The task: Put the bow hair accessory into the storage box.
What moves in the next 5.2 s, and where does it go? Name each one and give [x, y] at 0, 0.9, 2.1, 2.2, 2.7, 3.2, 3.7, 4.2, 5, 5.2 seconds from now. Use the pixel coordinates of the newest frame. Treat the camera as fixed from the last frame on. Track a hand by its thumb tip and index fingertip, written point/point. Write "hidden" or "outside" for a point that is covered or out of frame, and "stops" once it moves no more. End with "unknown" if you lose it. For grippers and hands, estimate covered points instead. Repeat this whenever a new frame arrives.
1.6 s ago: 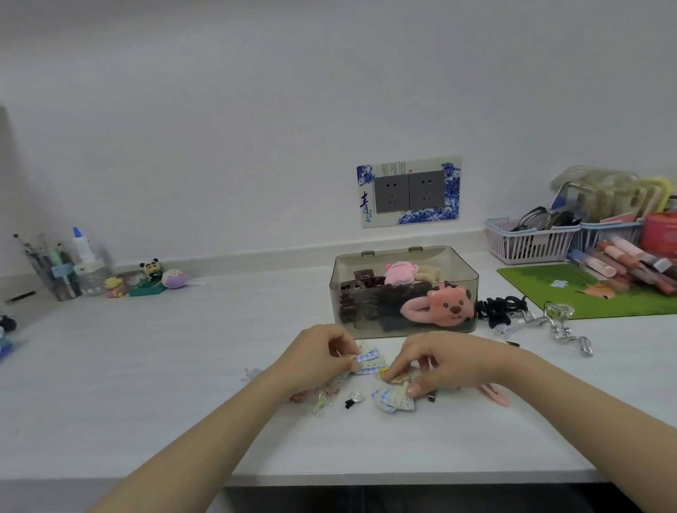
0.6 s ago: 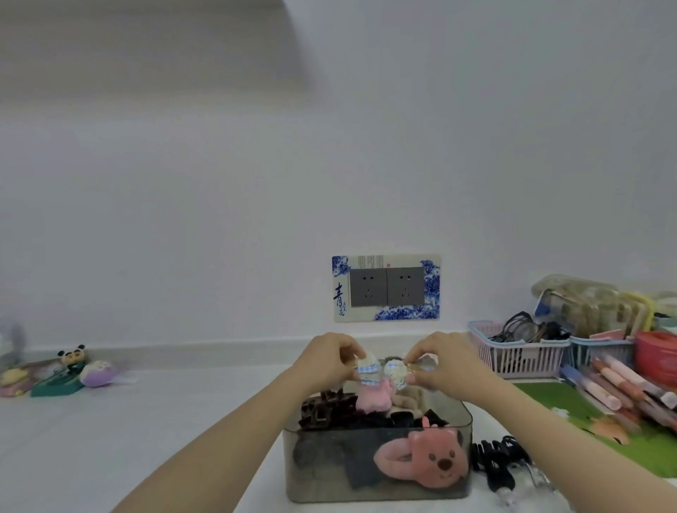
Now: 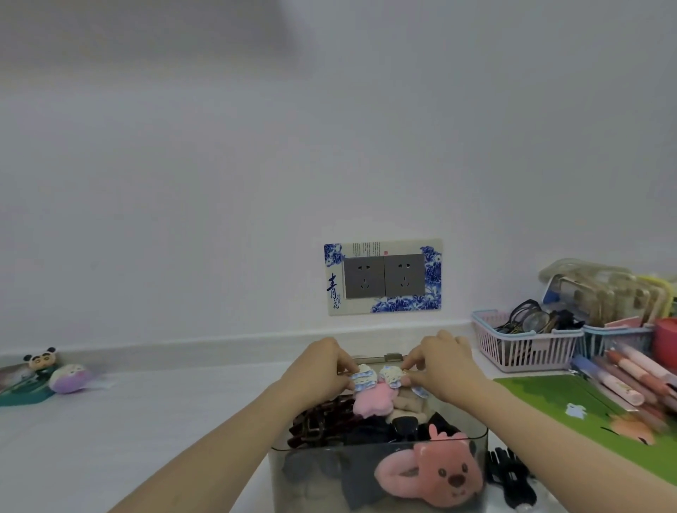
blue and white patterned bow clip: [364, 378] [353, 388] stops
white cloud hair clip: outside outside outside outside outside [376, 442] [386, 379] [388, 409] [383, 416] [384, 417]
white cloud hair clip with red detail: outside outside hidden hidden hidden outside [429, 381] [410, 401] [418, 403] [423, 402]
left hand: [356, 376]/[361, 363] [341, 378]/[338, 398] outside outside outside [382, 454]/[378, 438] [377, 395]/[381, 382] [385, 417]/[381, 403] [393, 406]/[391, 403] [393, 410]/[391, 407]
right hand: [395, 370]/[398, 356] [397, 399]/[394, 389] outside outside outside [438, 490]/[448, 489] [407, 350]/[422, 357] [390, 385]/[395, 378] [408, 392]/[401, 382] [411, 393]/[399, 378]

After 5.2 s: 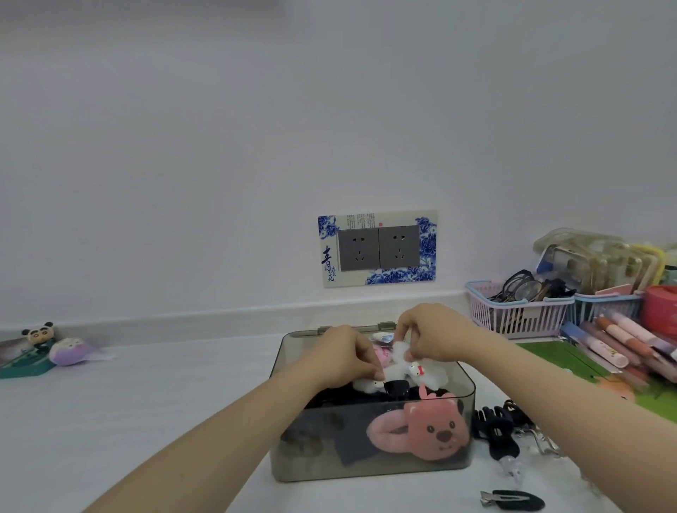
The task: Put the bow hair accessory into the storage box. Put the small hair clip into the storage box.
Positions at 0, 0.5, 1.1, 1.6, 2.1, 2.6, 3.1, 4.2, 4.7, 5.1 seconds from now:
black claw clip: [497, 431] [497, 431] [497, 431] [497, 431] [496, 426] [465, 329] [400, 374] stops
black looped claw clip: [517, 414] [517, 414] [517, 414] [517, 414] [519, 411] [496, 323] [440, 385] stops
blue flat hair clip: outside outside outside outside outside outside outside outside outside [428, 508]
pink flat hair clip: outside outside outside outside outside outside outside outside outside [496, 475]
left hand: [385, 374]/[383, 371] [384, 369]/[384, 369] [422, 364]/[420, 374] [518, 416]/[507, 395] [506, 427]/[496, 391] [471, 344]/[471, 299] [403, 386]/[411, 356] outside outside outside/[425, 489]
right hand: [402, 358]/[392, 345] [409, 369]/[383, 359] [464, 365]/[439, 360] [530, 398]/[509, 384] [526, 401]/[522, 403] [515, 328]/[505, 322] [433, 364]/[435, 358] outside outside [485, 473]/[477, 450]

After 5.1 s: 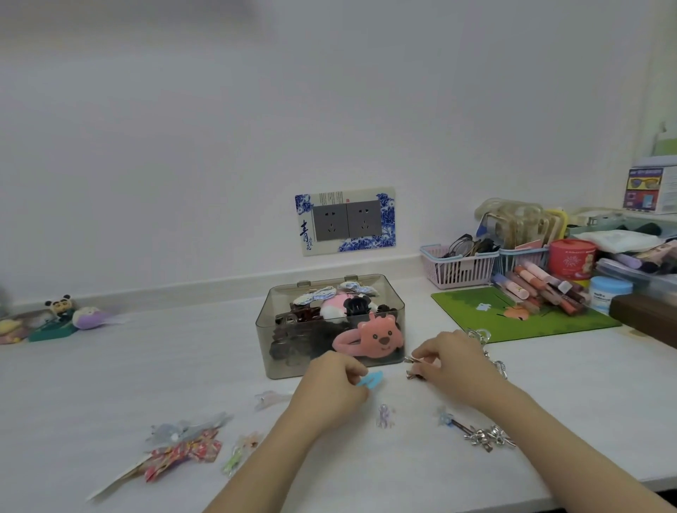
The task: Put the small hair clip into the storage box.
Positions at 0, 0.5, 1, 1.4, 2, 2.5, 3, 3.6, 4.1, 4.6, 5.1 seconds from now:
blue flat hair clip: [370, 380] [374, 361] [349, 302] [358, 313] [364, 312] [358, 317] [358, 317] hidden hidden hidden hidden
pink flat hair clip: [417, 360] [420, 372] [387, 300] [371, 288] [382, 288] [381, 310] [382, 313] stops
black flat hair clip: [416, 376] [415, 381] [383, 310] [372, 296] [375, 295] hidden hidden hidden hidden hidden hidden
translucent pink charm clip: [272, 400] [272, 400] [272, 400] [272, 400] [272, 400] [272, 400] [272, 400] [257, 401] [242, 401] [225, 396] [237, 385]
pale blue star hair clip: [178, 433] [178, 433] [178, 433] [178, 433] [178, 433] [178, 433] [178, 433] [178, 433] [178, 433] [187, 427] [209, 413]
left hand: [363, 384]/[368, 367] [370, 366]/[381, 350] [341, 303]/[346, 296] [350, 313]/[351, 313] [350, 309]/[352, 312] [352, 296]/[351, 298] [330, 300]/[332, 305] [279, 398]/[284, 385] [203, 369]/[212, 363] [178, 424]/[183, 417] [201, 402]/[204, 405]
right hand: [406, 355]/[405, 345] [405, 372]/[406, 365] [379, 305]/[377, 302] [363, 283]/[358, 283] [374, 289]/[364, 284] [368, 300]/[369, 300] [364, 314]/[355, 311] [285, 395]/[281, 382] [261, 389]/[253, 386] [238, 383]/[233, 380] [250, 382]/[246, 378]

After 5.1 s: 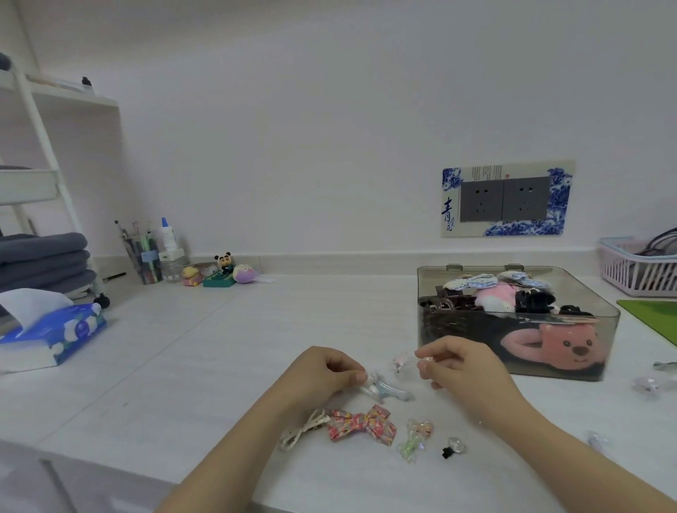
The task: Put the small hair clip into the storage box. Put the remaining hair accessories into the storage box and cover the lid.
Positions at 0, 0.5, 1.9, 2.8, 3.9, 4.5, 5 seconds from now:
translucent pink charm clip: [403, 365] [394, 370] [442, 343] [535, 264] [518, 285] hidden hidden
pale blue star hair clip: [384, 388] [382, 384] [435, 333] [531, 250] [511, 283] [520, 283] [520, 283]
left hand: [367, 373]/[367, 376] [363, 392]/[361, 380] [423, 352]/[426, 327] [527, 268]/[520, 252] [505, 276]/[509, 278] [538, 248]/[539, 254] outside
right hand: [417, 365]/[415, 360] [404, 373]/[409, 374] [446, 324]/[440, 333] [536, 249]/[533, 256] [518, 274]/[510, 271] [565, 256]/[551, 256] outside

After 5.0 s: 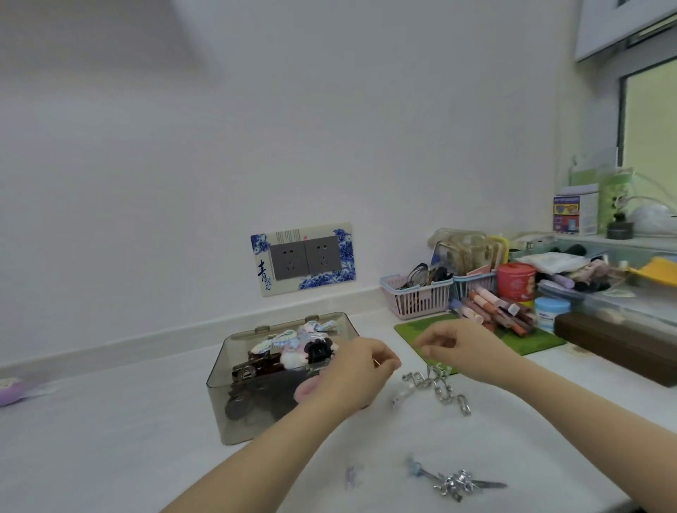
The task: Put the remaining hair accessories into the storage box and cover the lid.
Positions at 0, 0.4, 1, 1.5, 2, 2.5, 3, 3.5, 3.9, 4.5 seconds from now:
translucent pale charm clip: [400, 399] [380, 369] [349, 324] [314, 330] hidden hidden hidden hidden hidden hidden
silver zigzag claw clip: [440, 385] [442, 386] [417, 345] [361, 311] [304, 327] [262, 368] [260, 401] [265, 404] stops
left hand: [397, 357]/[399, 362] [402, 389]/[405, 397] [347, 331]/[349, 324] [313, 323]/[318, 323] [272, 313]/[283, 312] [237, 367]/[238, 367] [233, 376]/[251, 386] [223, 367]/[243, 387] [222, 368]/[246, 386] [157, 442]/[189, 442]
right hand: [421, 349]/[413, 349] [436, 369]/[435, 357] [398, 322]/[399, 323] [347, 294]/[347, 291] [289, 313]/[287, 307] [257, 356]/[250, 352] [266, 381]/[252, 389] [270, 384]/[256, 379] [269, 384]/[264, 379] [223, 419]/[218, 412]

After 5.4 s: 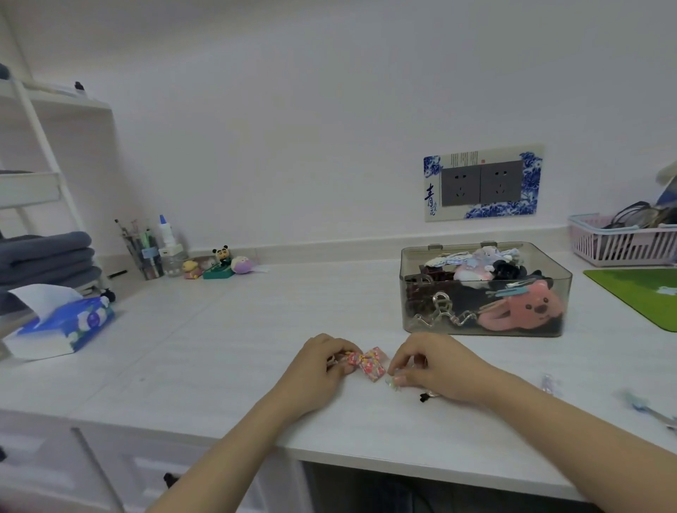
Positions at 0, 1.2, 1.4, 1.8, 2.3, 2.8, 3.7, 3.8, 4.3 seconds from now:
red floral bow clip: [362, 362] [453, 259] [462, 265] [470, 278] [471, 277] [455, 281] [470, 285] stops
small green and peach hair clip: [396, 380] [513, 253] [516, 251] [518, 255] [503, 256] hidden hidden hidden hidden
left hand: [352, 360]/[364, 351] [444, 257]/[450, 258] [446, 262]/[452, 261] [463, 264]/[466, 266] [460, 258]/[469, 264] [444, 265]/[459, 273] [461, 387]/[456, 369] [453, 397]/[453, 375] [472, 366]/[474, 356]
right hand: [388, 375]/[384, 369] [500, 252]/[502, 251] [502, 251]/[503, 248] [506, 251]/[511, 248] [490, 259]/[493, 259] [465, 278]/[464, 278] [512, 364]/[507, 355] [521, 384]/[513, 365] [529, 384]/[516, 373]

